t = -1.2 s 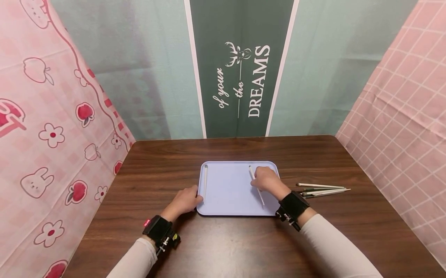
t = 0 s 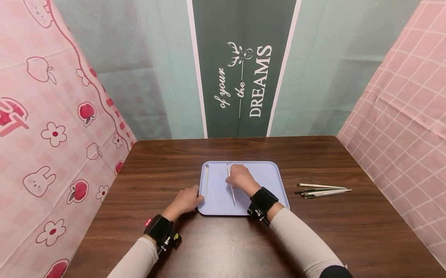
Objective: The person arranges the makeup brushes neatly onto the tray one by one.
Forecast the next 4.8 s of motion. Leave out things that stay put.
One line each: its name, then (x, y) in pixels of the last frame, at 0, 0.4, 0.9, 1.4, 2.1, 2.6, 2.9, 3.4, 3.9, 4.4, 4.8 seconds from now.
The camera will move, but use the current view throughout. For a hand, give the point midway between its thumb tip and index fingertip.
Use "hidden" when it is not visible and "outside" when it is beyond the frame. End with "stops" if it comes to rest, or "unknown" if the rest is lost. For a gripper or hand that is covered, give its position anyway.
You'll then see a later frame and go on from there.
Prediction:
white makeup brush with small dark tip: (231, 184) (225, 184) (220, 184) (215, 184) stops
right hand: (235, 182) (229, 182) (224, 181) (219, 182) (217, 183) (216, 183) (216, 183) (215, 182) (217, 180) (222, 181) (229, 180)

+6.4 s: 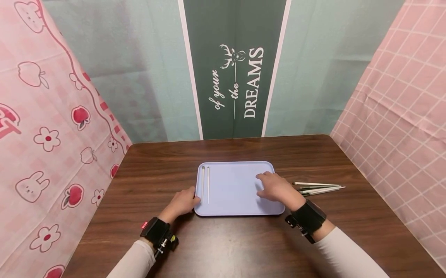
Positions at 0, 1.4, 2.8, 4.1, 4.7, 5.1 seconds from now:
long cream makeup brush: (316, 184) (316, 184) (316, 184) (316, 184) (314, 178) (313, 171)
right hand: (263, 188) (313, 195) (327, 198) stops

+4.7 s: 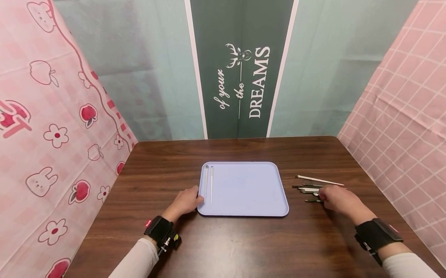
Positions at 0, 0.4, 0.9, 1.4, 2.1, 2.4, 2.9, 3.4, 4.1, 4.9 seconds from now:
green makeup brush: (327, 202) (327, 200) (321, 197) (309, 190) (291, 188) (285, 187) (274, 186) (264, 185) (250, 184) (235, 185)
right hand: (335, 204) (335, 203) (328, 198) (316, 194) (298, 189) (291, 188) (281, 187) (272, 186) (256, 186) (240, 183)

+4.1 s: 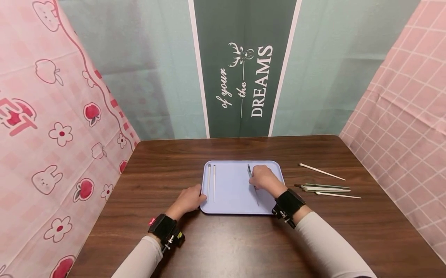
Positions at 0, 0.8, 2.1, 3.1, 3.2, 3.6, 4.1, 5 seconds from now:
green makeup brush: (253, 183) (238, 183) (223, 183) (221, 184) stops
right hand: (259, 185) (243, 182) (229, 181) (226, 183) stops

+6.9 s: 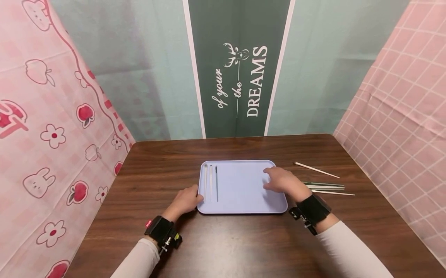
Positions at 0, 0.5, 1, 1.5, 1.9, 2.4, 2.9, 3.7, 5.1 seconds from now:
slim white makeup brush: (332, 193) (332, 193) (332, 193) (332, 193) (332, 193) (332, 194) (331, 194) (330, 195) (305, 187)
right hand: (270, 181) (289, 183) (312, 188) (326, 193) (331, 196) (333, 198) (335, 195) (335, 197) (306, 185)

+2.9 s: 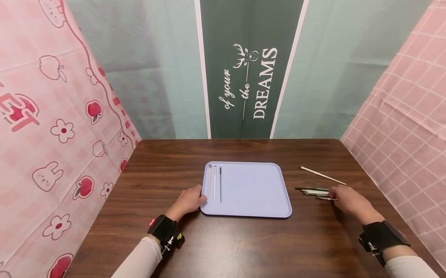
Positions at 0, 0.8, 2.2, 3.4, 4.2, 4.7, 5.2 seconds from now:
slim white makeup brush: (338, 200) (337, 201) (311, 193) (278, 186) (261, 184) (252, 185) (243, 184)
right hand: (342, 202) (341, 204) (312, 190) (282, 184) (267, 185) (258, 185) (248, 184)

